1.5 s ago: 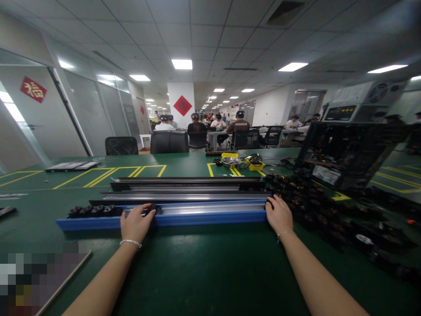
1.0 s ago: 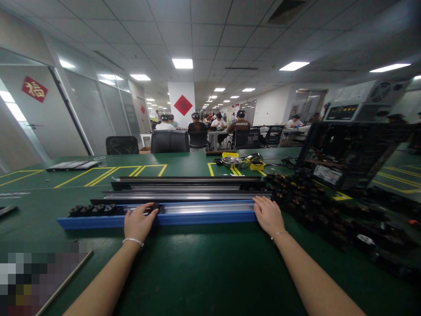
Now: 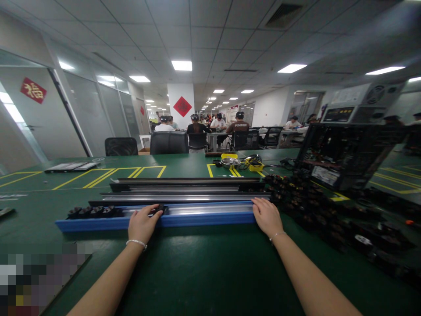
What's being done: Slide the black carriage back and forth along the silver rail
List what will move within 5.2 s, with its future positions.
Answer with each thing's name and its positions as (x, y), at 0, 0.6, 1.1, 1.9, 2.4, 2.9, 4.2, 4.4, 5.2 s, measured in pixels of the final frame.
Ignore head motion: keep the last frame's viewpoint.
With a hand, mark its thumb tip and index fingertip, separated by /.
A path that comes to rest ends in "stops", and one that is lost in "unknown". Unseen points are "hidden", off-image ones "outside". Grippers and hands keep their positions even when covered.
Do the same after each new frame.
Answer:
small black carriage: (160, 209) (161, 209) (162, 209) (164, 209) (169, 209) (171, 208) (176, 209) (177, 209) (180, 209)
left hand: (160, 211)/(159, 206) (162, 211)/(161, 206) (163, 211)/(163, 206) (163, 211)/(159, 209) (163, 212)/(163, 210) (165, 213)/(166, 211) (170, 215)/(172, 212) (171, 215)/(173, 213) (175, 217)/(176, 212)

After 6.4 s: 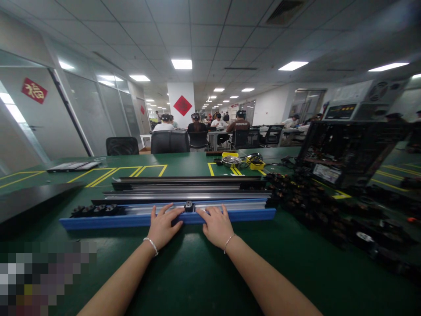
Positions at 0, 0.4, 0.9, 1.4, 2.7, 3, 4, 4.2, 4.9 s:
small black carriage: (189, 206) (190, 206) (192, 206) (192, 206) (196, 206) (197, 206) (201, 206) (202, 206) (206, 206)
right hand: (204, 224)/(196, 210) (204, 224)/(196, 210) (204, 224)/(195, 209) (204, 224)/(196, 209) (208, 221)/(200, 211) (208, 221)/(201, 211) (212, 220)/(203, 210) (213, 219)/(205, 211) (216, 218)/(209, 210)

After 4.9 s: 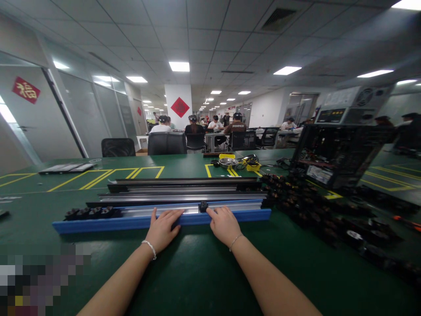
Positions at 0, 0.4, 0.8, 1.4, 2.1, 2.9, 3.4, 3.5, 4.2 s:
small black carriage: (203, 207) (205, 207) (208, 207) (210, 206) (214, 206) (217, 206) (227, 205) (230, 205) (242, 204)
right hand: (213, 219)/(206, 211) (215, 218)/(208, 211) (216, 218)/(211, 213) (206, 206)/(209, 203) (210, 206)/(213, 204) (214, 206)/(217, 205) (224, 206)/(227, 203) (227, 205)/(229, 203) (238, 204)/(240, 205)

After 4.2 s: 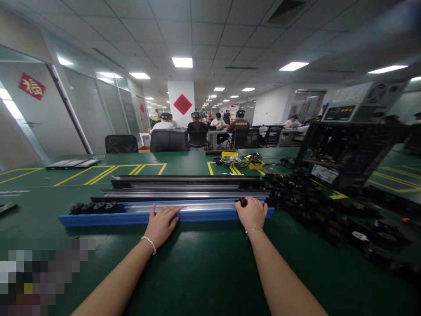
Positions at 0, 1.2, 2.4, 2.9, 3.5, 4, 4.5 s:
small black carriage: (244, 202) (255, 202) (262, 203) (266, 202) (270, 202) (273, 202) (273, 202)
right hand: (240, 202)/(242, 203) (251, 202)/(253, 199) (257, 202)/(260, 200) (261, 202)/(264, 199) (264, 201)/(268, 198) (267, 201)/(271, 198) (269, 201)/(273, 198)

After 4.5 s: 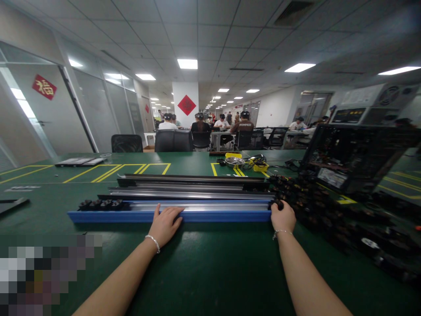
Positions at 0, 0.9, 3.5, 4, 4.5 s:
small black carriage: (279, 205) (324, 212) hidden hidden hidden
small black carriage: (124, 205) (124, 205) (126, 205) (130, 205) (134, 206)
left hand: (180, 217)/(184, 210) (173, 210)/(175, 206) (131, 207)/(134, 206) unknown
right hand: (275, 204)/(278, 201) (315, 210)/(323, 208) (243, 214)/(242, 211) stops

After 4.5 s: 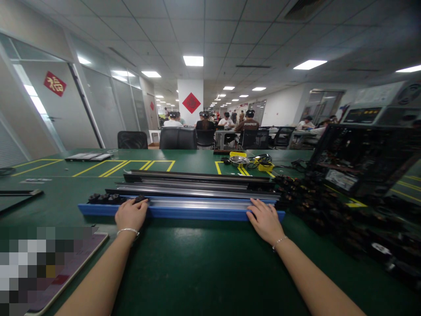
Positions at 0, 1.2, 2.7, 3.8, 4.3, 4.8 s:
small black carriage: (141, 201) (147, 201) (156, 201) (162, 202) (163, 202) (166, 202)
left hand: (144, 203)/(146, 200) (150, 203)/(152, 201) (159, 204)/(161, 202) (165, 206)/(167, 203) stops

